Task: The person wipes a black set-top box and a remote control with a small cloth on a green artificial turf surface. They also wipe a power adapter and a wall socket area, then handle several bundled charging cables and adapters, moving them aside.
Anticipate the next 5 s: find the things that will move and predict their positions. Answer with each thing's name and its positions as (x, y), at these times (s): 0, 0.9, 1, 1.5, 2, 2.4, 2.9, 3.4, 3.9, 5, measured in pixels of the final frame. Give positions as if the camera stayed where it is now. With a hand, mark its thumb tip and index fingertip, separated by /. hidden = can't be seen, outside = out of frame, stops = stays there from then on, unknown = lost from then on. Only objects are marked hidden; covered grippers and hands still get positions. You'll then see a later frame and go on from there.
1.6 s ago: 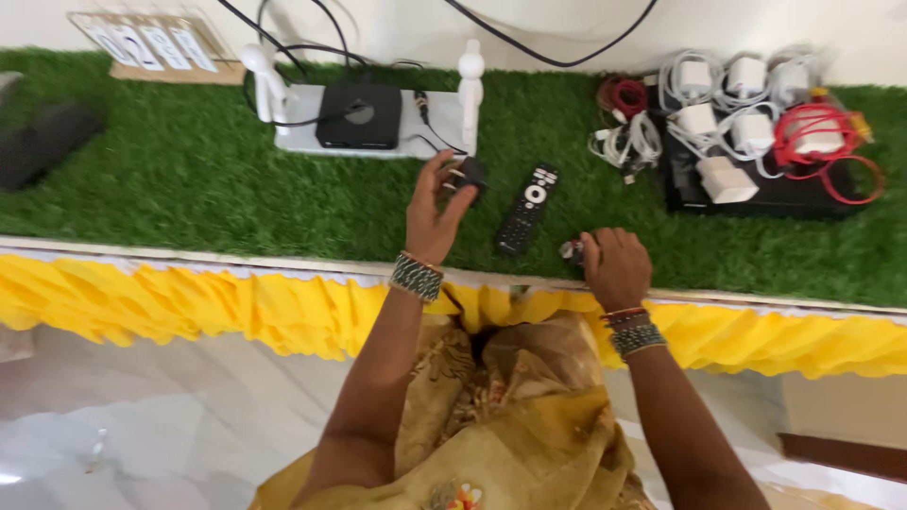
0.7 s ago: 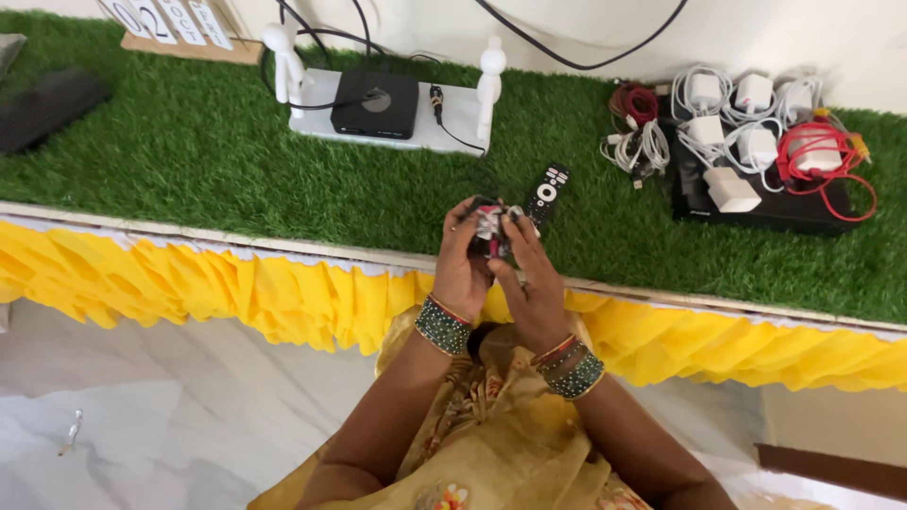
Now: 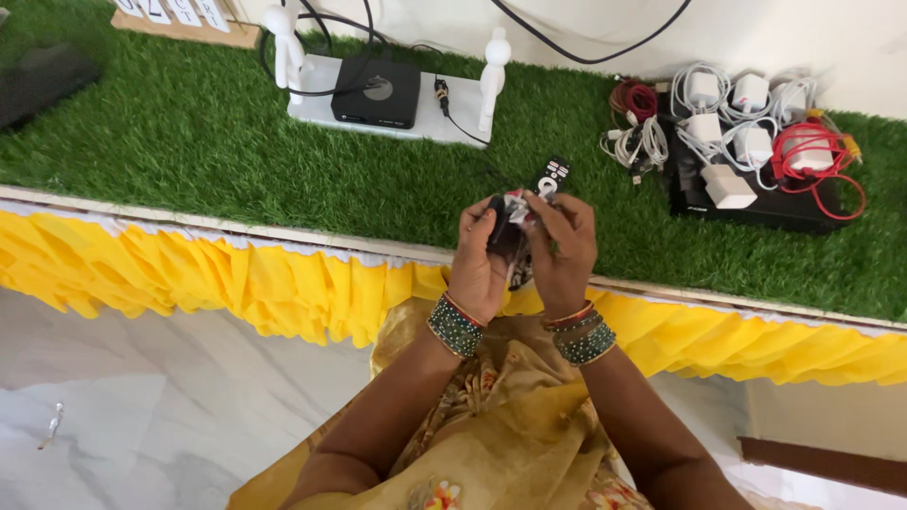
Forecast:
black power adapter: (502, 224) (519, 243) (514, 233) (490, 231) (521, 219) (501, 228) (508, 234) (494, 235) (502, 243) (515, 250)
small patterned cloth: (520, 227) (552, 223) (538, 237) (512, 242) (548, 226) (522, 246) (535, 234) (547, 249) (527, 246) (564, 252)
left hand: (486, 210)/(493, 201) (505, 230)/(519, 218) (497, 226)/(511, 216) (462, 215)/(488, 197) (510, 225)/(507, 200) (489, 218)/(495, 202) (490, 222)/(507, 212) (487, 223)/(494, 215) (479, 221)/(524, 220) (498, 228)/(516, 237)
right hand: (527, 228)/(531, 201) (537, 239)/(534, 216) (519, 259)/(516, 235) (508, 258)/(517, 224) (537, 241)/(546, 216) (516, 260)/(521, 234) (530, 252)/(536, 225) (552, 257)/(561, 236) (533, 261)/(534, 237) (566, 265)/(554, 251)

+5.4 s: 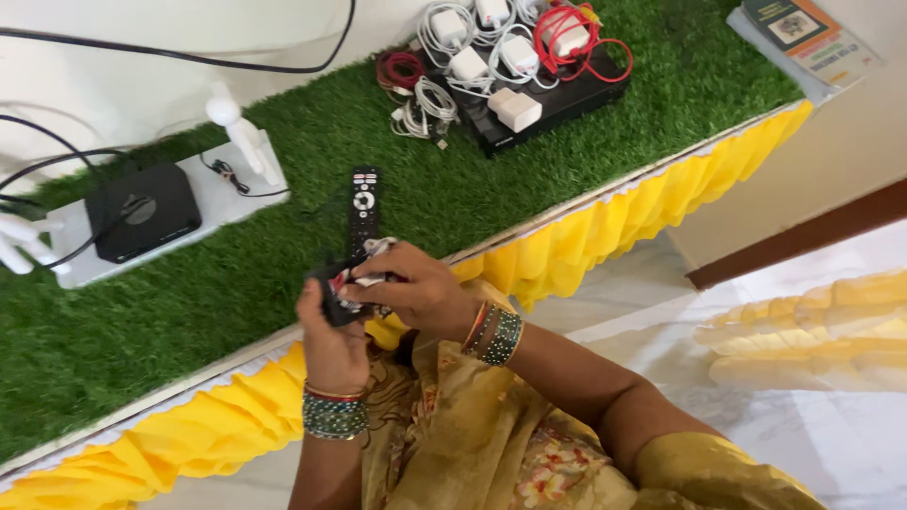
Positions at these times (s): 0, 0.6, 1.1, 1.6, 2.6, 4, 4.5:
black power adapter: (340, 290) (361, 300) (334, 296) (327, 300) (155, 267) (230, 177) (224, 171)
small patterned cloth: (360, 280) (353, 273) (351, 290) (342, 294) (392, 278) (299, 257) (299, 249)
left hand: (308, 283)/(334, 274) (324, 287)/(347, 264) (297, 290)/(332, 273) (294, 296)/(325, 275) (143, 282)/(104, 262) (240, 184)/(211, 189) (225, 184)/(193, 174)
right hand: (375, 290)/(345, 295) (372, 290)/(343, 291) (373, 292)/(335, 296) (353, 301)/(326, 301) (363, 240)/(375, 257) (264, 236)/(275, 225) (256, 224)/(259, 201)

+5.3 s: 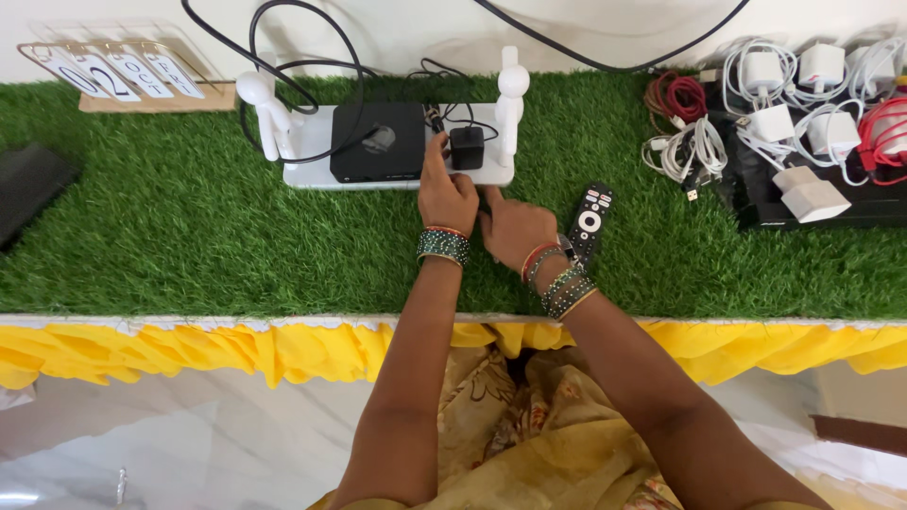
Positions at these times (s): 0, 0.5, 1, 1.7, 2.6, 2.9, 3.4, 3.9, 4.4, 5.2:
small patterned cloth: (564, 248) (559, 249) (530, 272) (524, 164) (528, 177) (536, 87) (514, 81) (512, 129) (510, 108) (560, 113)
left hand: (455, 172)/(440, 133) (460, 201)/(454, 188) (517, 204)/(507, 190) (505, 178)/(493, 152) (506, 181)/(495, 155) (508, 181)/(496, 158) (507, 180)/(494, 155) (507, 178)/(494, 153) (507, 176)/(494, 147) (509, 180)/(496, 154)
right hand: (483, 217)/(490, 192) (493, 249)/(503, 218) (538, 277)/(529, 265) (520, 149)/(526, 132) (528, 157)/(519, 149) (540, 77)/(530, 50) (509, 103)/(505, 72) (521, 133)/(507, 114) (508, 131)/(490, 119) (565, 98)/(553, 61)

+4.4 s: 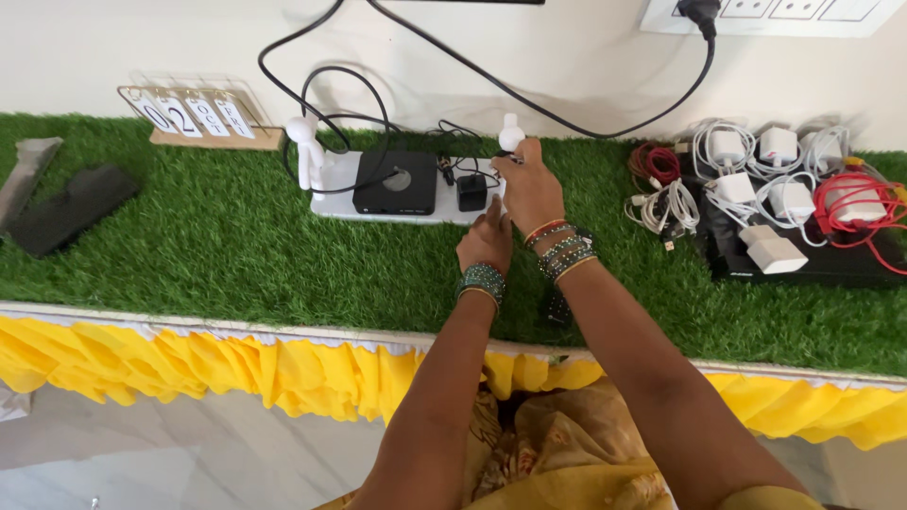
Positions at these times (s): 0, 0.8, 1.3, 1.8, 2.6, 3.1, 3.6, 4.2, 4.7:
small patterned cloth: (510, 159) (553, 167) (511, 127) (530, 195) (498, 163) (525, 202) (517, 194) (513, 204) (547, 199)
right hand: (508, 177)/(493, 166) (558, 156)/(548, 125) (522, 142)/(509, 120) (527, 175)/(526, 153) (501, 181)/(495, 156) (525, 202)/(514, 186) (516, 207)/(499, 185) (518, 205)/(502, 188) (547, 181)/(533, 168)

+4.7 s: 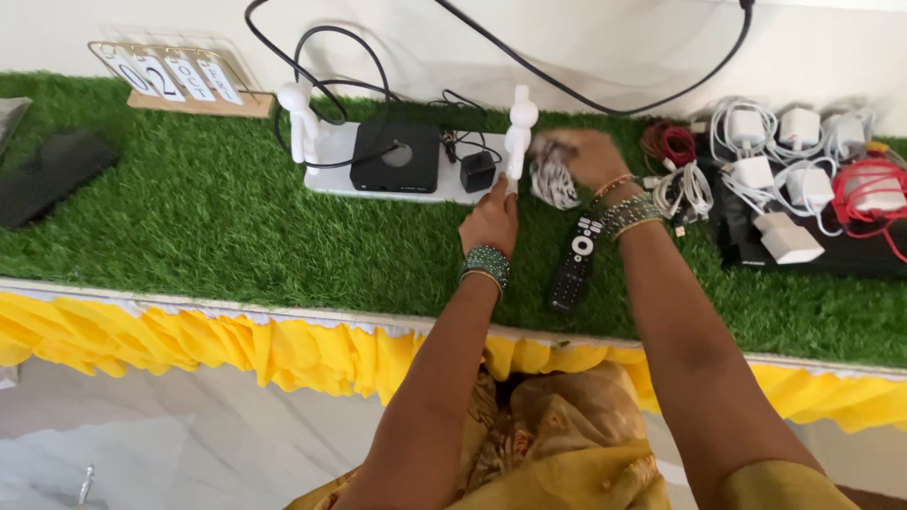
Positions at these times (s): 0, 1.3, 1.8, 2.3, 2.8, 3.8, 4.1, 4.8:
small patterned cloth: (553, 171) (530, 311) (442, 293) (409, 234) (343, 214) (305, 126) (310, 121) (335, 185)
left hand: (512, 194)/(503, 172) (488, 262)/(497, 252) (440, 280)/(430, 256) (434, 246)/(438, 225) (384, 228)/(377, 206) (316, 132)/(298, 128) (324, 129)/(304, 130) (344, 189)/(305, 171)
right hand: (553, 153)/(538, 138) (537, 310)/(516, 304) (517, 329)/(500, 285) (642, 275)/(634, 260) (643, 275)/(634, 261) (643, 264)/(635, 254) (647, 263)/(638, 255) (651, 259)/(643, 253)

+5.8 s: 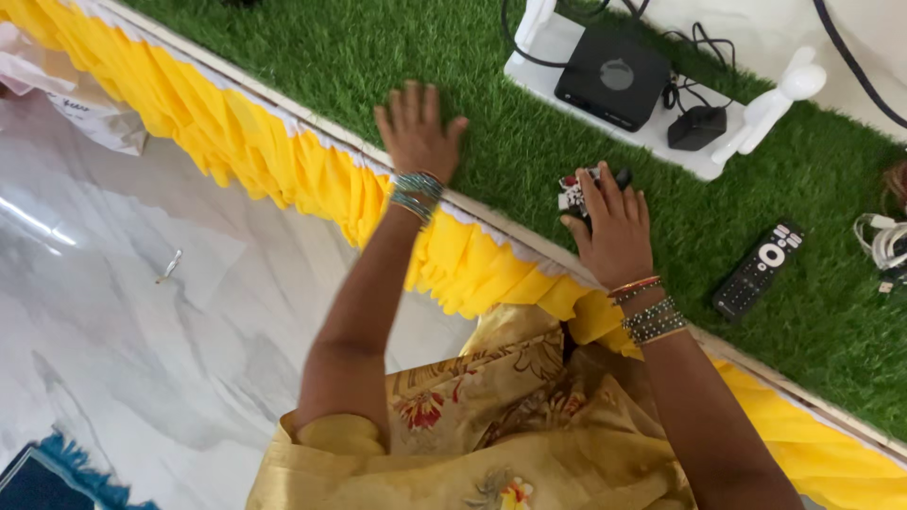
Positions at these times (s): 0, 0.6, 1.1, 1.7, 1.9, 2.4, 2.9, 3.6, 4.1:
small patterned cloth: (584, 193) (594, 177) (591, 182) (588, 188) (587, 184) (584, 190) (629, 264) (730, 268) (762, 224)
black remote control: (757, 269) (757, 269) (757, 269) (757, 269) (757, 269) (757, 269) (757, 269) (751, 257) (740, 258)
flat black pouch: outside outside outside outside (331, 17) (464, 123) (536, 140) stops
left hand: (463, 115)/(429, 83) (287, 10)/outside (271, 3)/outside (244, 2)/outside (280, 35)/(256, 18) (398, 132)/(393, 109) (569, 208)/(578, 198) (711, 296)/(711, 263) (722, 291)/(715, 255)
right hand: (564, 218)/(581, 172) (577, 203)/(590, 159) (576, 209)/(589, 166) (570, 212)/(586, 173) (568, 210)/(584, 171) (571, 210)/(584, 179) (628, 281)/(637, 259) (739, 285)/(735, 262) (772, 230)/(776, 212)

